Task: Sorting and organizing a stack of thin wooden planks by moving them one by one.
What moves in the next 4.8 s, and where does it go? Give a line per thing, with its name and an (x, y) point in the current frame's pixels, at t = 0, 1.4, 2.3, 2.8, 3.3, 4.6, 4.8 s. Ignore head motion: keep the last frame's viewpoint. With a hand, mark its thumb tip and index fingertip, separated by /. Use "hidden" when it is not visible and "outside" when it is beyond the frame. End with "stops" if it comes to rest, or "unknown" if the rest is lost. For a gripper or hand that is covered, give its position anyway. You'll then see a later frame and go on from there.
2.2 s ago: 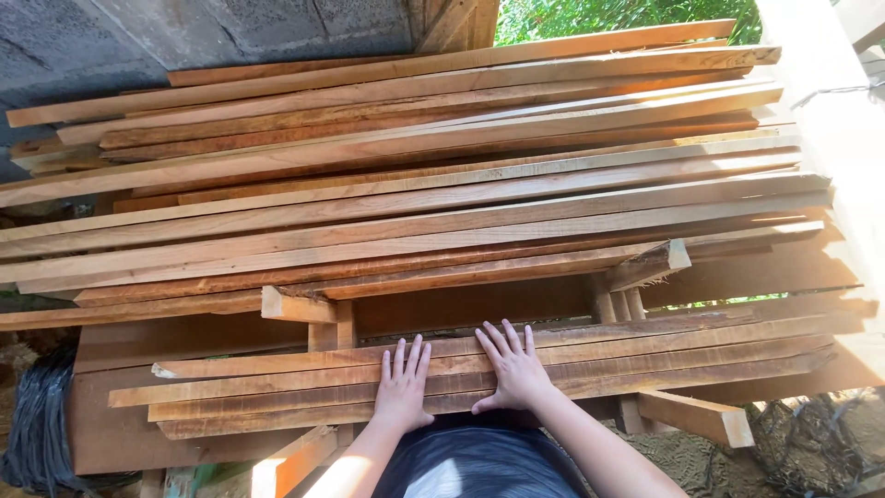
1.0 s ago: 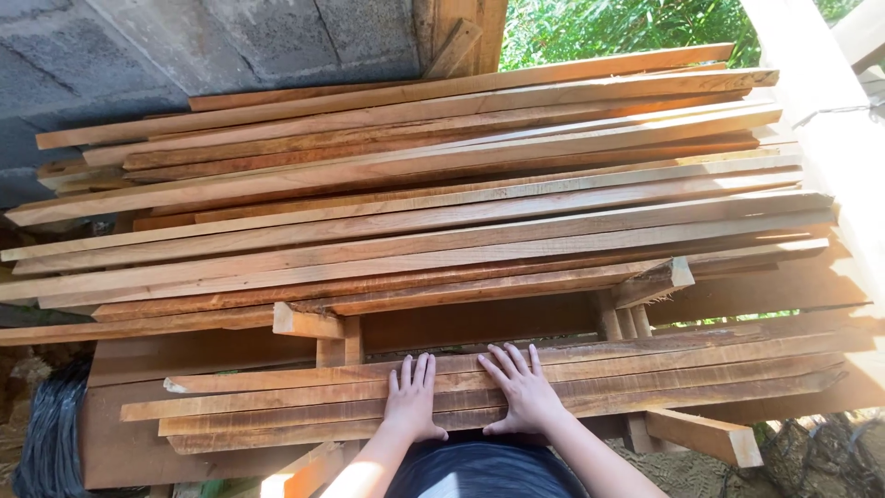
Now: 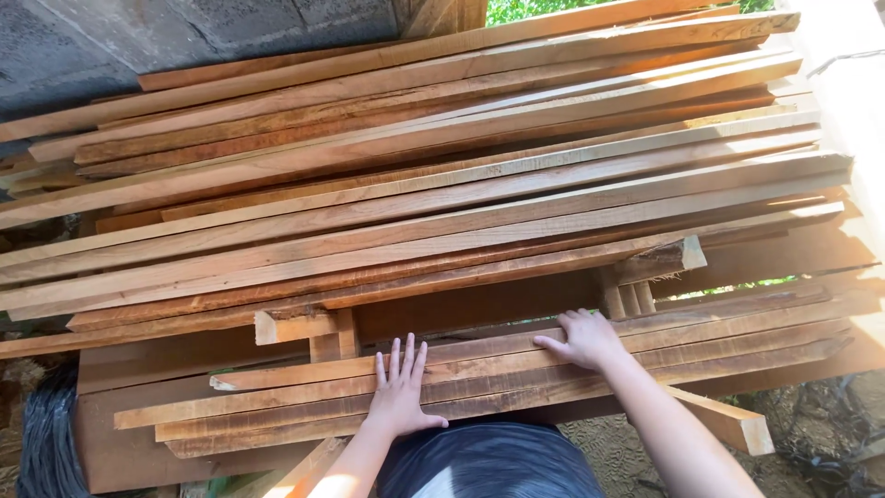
short reddish plank with broken end: (512, 343) (508, 345) (480, 345) (494, 343) (485, 351) stops
left hand: (444, 424)/(421, 344) (467, 420)/(471, 343) (432, 416)/(428, 346) (445, 415)/(437, 345) (449, 417)/(442, 343) (399, 269)/(396, 254) (380, 255)/(363, 224)
right hand: (536, 340)/(566, 331) (563, 405)/(529, 335) (495, 416)/(486, 335) (491, 422)/(466, 342) (502, 411)/(471, 343) (480, 258)/(485, 236) (481, 240)/(498, 199)

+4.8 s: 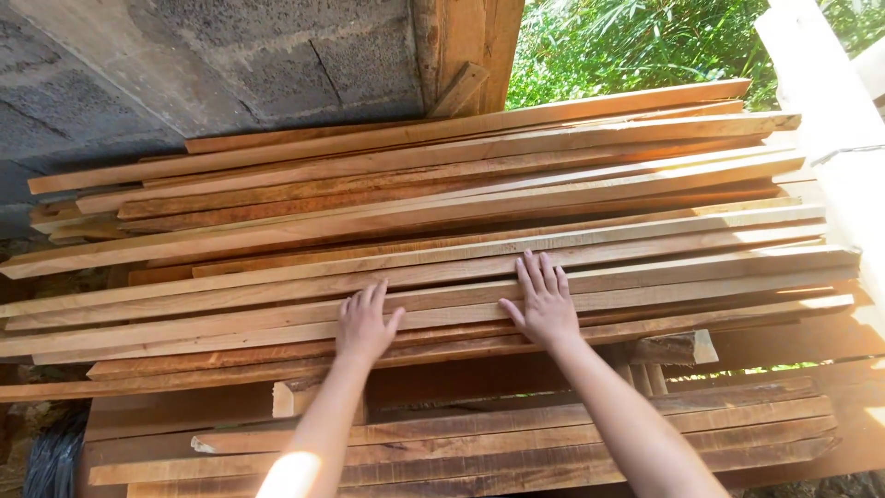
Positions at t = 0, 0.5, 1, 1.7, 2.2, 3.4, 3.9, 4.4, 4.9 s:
long pale wooden plank: (429, 299) (430, 318) (424, 342) (456, 478) (469, 492) outside outside outside outside
left hand: (401, 311)/(385, 280) (389, 331)/(385, 301) (395, 334)/(393, 304) (449, 470)/(445, 446) (442, 479)/(437, 462) (437, 493)/(435, 473) (441, 491)/(436, 465) (445, 495)/(438, 468) (479, 496)/(473, 472)
right hand: (501, 302)/(519, 262) (512, 321)/(520, 304) (507, 326)/(520, 296) (532, 465)/(545, 437) (537, 469)/(550, 449) (534, 485)/(533, 458) (530, 484)/(532, 457) (530, 488)/(535, 458) (495, 441)/(508, 401)

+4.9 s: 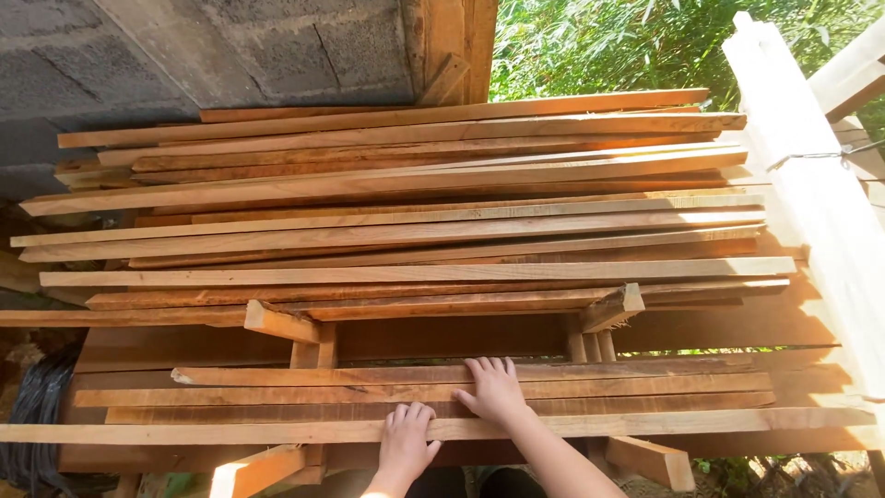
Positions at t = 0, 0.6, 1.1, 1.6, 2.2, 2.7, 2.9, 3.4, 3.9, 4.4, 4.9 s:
long pale wooden plank: (442, 429) (418, 430) stops
long pale wooden plank: (401, 231) (401, 231) (401, 231) (401, 226) (396, 266) (425, 397) (429, 404) (431, 412) stops
left hand: (435, 441)/(431, 418) (428, 353)/(428, 351) (366, 257)/(357, 231) (361, 253)/(363, 227) (353, 297)/(335, 298) (409, 411)/(390, 403) (407, 419)/(391, 398) (403, 421)/(393, 401) (407, 447)/(394, 399) stops
right hand: (455, 392)/(471, 360) (460, 351)/(466, 332) (461, 247)/(474, 215) (467, 242)/(460, 226) (497, 281)/(509, 260) (464, 405)/(496, 387) (465, 415)/(488, 393) (479, 420)/(488, 398) (475, 420)/(488, 401) (466, 418)/(489, 400) (474, 420)/(488, 404)

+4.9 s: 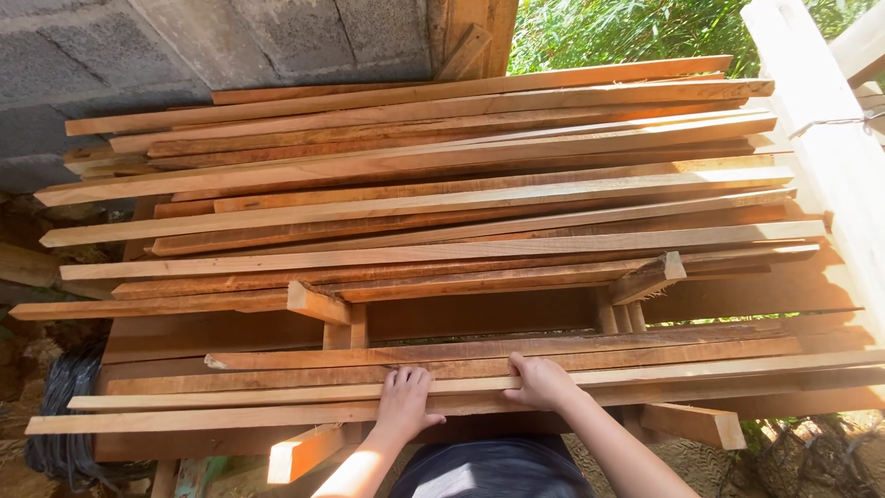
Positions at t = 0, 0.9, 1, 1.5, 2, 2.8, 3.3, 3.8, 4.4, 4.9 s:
left hand: (441, 419)/(427, 376) (443, 415)/(431, 369) (442, 417)/(430, 371) (441, 416)/(431, 372) (443, 415)/(433, 371) (445, 414)/(435, 355) (437, 406)/(437, 361) (444, 417)/(437, 376) (470, 412)/(466, 376) (451, 276)/(455, 273)
right hand: (509, 392)/(521, 376) (496, 388)/(506, 364) (496, 390)/(504, 367) (501, 384)/(505, 367) (496, 387)/(504, 367) (498, 383)/(508, 365) (493, 377)/(496, 360) (487, 394)/(497, 373) (480, 358)/(501, 343) (481, 289)/(482, 290)

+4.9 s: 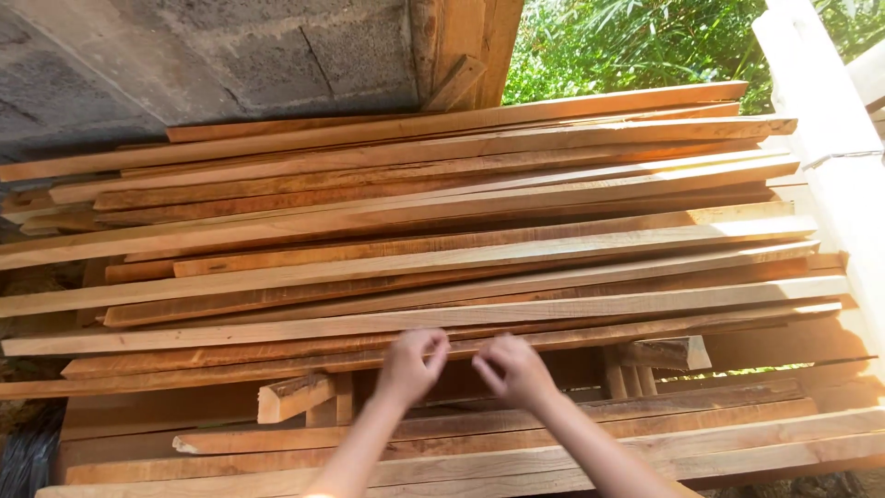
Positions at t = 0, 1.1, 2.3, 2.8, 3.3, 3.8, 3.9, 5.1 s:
long pale wooden plank: (431, 317) (431, 317) (462, 361) (471, 440) (477, 435) (480, 440) (480, 441) (476, 435)
pale plank with pointed end: (411, 263) (467, 264) (455, 270) stops
left hand: (444, 344)/(448, 339) (375, 280)/(372, 265) (443, 375)/(429, 350) (464, 445)/(439, 442) (450, 451)/(434, 424) (449, 465)/(432, 424) (450, 465)/(432, 418) (454, 471)/(436, 408)
right hand: (478, 360)/(479, 360) (544, 269)/(548, 245) (498, 368)/(529, 353) (507, 452)/(529, 431) (510, 442)/(520, 421) (506, 444)/(515, 424) (505, 445)/(514, 424) (494, 444)/(513, 419)

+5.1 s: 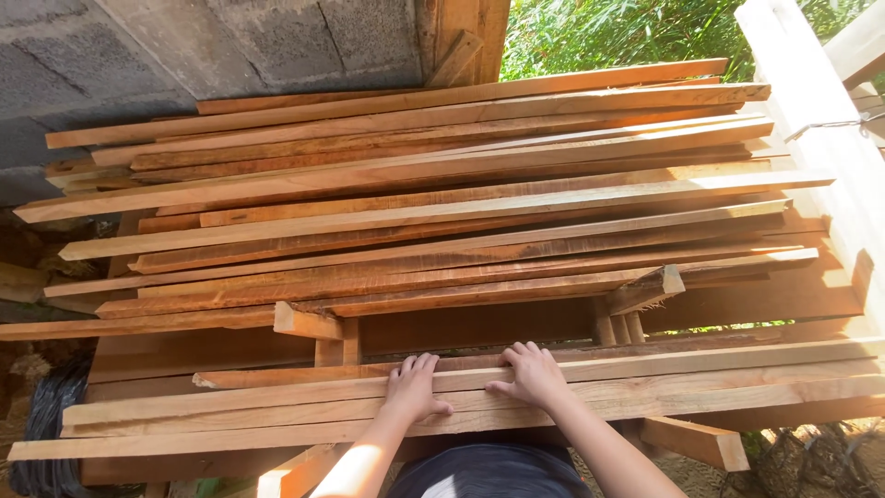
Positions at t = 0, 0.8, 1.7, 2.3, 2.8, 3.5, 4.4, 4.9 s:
long pale wooden plank: (470, 379) (472, 375) (476, 376) (478, 375) (478, 374) (477, 372) (476, 415) (479, 413)
left hand: (449, 412)/(433, 357) (447, 410)/(433, 356) (446, 408)/(432, 353) (447, 409)/(433, 352) (448, 405)/(434, 351) (452, 401)/(439, 348) (437, 430)/(437, 406) (465, 429)/(467, 403)
right hand: (488, 387)/(506, 366) (494, 379)/(505, 370) (483, 378)/(492, 367) (476, 391)/(492, 362) (479, 375)/(491, 362) (480, 380)/(491, 362) (521, 423)/(517, 397) (485, 400)/(500, 377)

